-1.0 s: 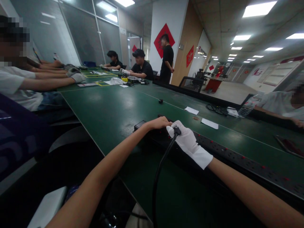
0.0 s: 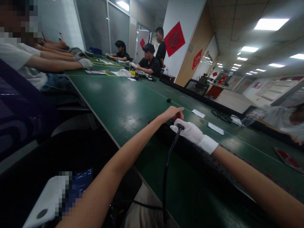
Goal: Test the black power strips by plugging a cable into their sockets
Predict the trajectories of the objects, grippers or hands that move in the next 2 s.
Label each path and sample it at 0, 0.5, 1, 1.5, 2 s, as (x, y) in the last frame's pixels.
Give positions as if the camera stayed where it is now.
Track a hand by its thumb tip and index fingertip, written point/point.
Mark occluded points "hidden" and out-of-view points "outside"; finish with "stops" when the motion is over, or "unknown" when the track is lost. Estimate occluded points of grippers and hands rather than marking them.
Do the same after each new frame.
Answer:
black power cable with plug: (170, 154) (159, 153) (157, 156) (156, 150) (151, 150)
left hand: (183, 109)/(183, 118) (184, 108)/(182, 118) (186, 115)/(183, 124) (180, 122)/(174, 129) (173, 121)/(170, 124)
right hand: (172, 127)/(176, 128) (171, 129)/(174, 130) (170, 133)/(174, 128) (171, 136)/(175, 124) (170, 136)/(173, 125)

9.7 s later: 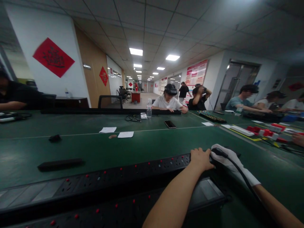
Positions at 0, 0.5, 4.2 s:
black power cable with plug: (242, 174) (241, 172) (233, 180)
left hand: (217, 165)/(209, 149) (217, 166)/(209, 149) (211, 164)/(197, 140)

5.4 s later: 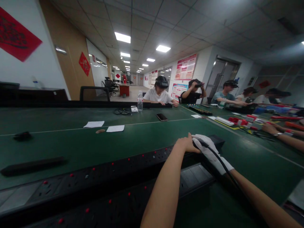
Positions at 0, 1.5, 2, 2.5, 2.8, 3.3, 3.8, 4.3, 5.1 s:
left hand: (202, 154)/(191, 132) (205, 146)/(195, 138) (205, 146)/(195, 140) stops

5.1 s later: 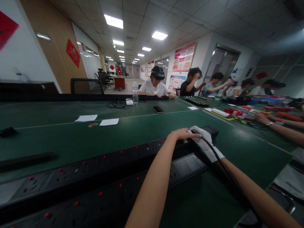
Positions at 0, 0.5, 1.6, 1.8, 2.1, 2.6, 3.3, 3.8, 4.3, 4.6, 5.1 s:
black power cable with plug: (218, 157) (218, 157) (216, 156) (211, 156) (213, 155) (211, 156) (208, 158) (207, 157) (206, 157) stops
left hand: (198, 136)/(190, 133) (199, 136)/(191, 132) (184, 131)/(181, 134) (182, 132)/(180, 134) (180, 133)/(179, 134) (177, 130)/(176, 134) (176, 132)/(176, 135) (177, 131)/(176, 135) (179, 133)/(176, 136) (180, 133)/(176, 137) (182, 133)/(177, 139)
right hand: (190, 134)/(191, 133) (190, 135)/(190, 133) (185, 131)/(185, 132) (182, 132)/(182, 133) (182, 131)/(180, 127) unknown

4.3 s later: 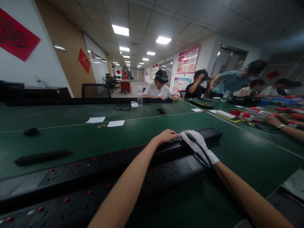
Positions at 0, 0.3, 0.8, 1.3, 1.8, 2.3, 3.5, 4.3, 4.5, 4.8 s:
black power cable with plug: (208, 158) (207, 157) (207, 156) (206, 156) (207, 157) (208, 157) (204, 154) (205, 154) (204, 153) (204, 152)
left hand: (181, 135)/(179, 138) (182, 135)/(179, 138) (184, 135)/(179, 140) (183, 136)/(178, 141) (184, 137)/(178, 141) (184, 136)/(178, 141) (185, 139)/(179, 139) (184, 138)/(184, 133) stops
right hand: (184, 135)/(182, 134) (183, 136)/(182, 134) (183, 136)/(182, 134) (183, 137)/(185, 136) (183, 137)/(185, 137) (183, 136)/(186, 136) (183, 136)/(187, 136) (184, 134)/(184, 132) (184, 133)/(185, 129) (184, 133)/(184, 129)

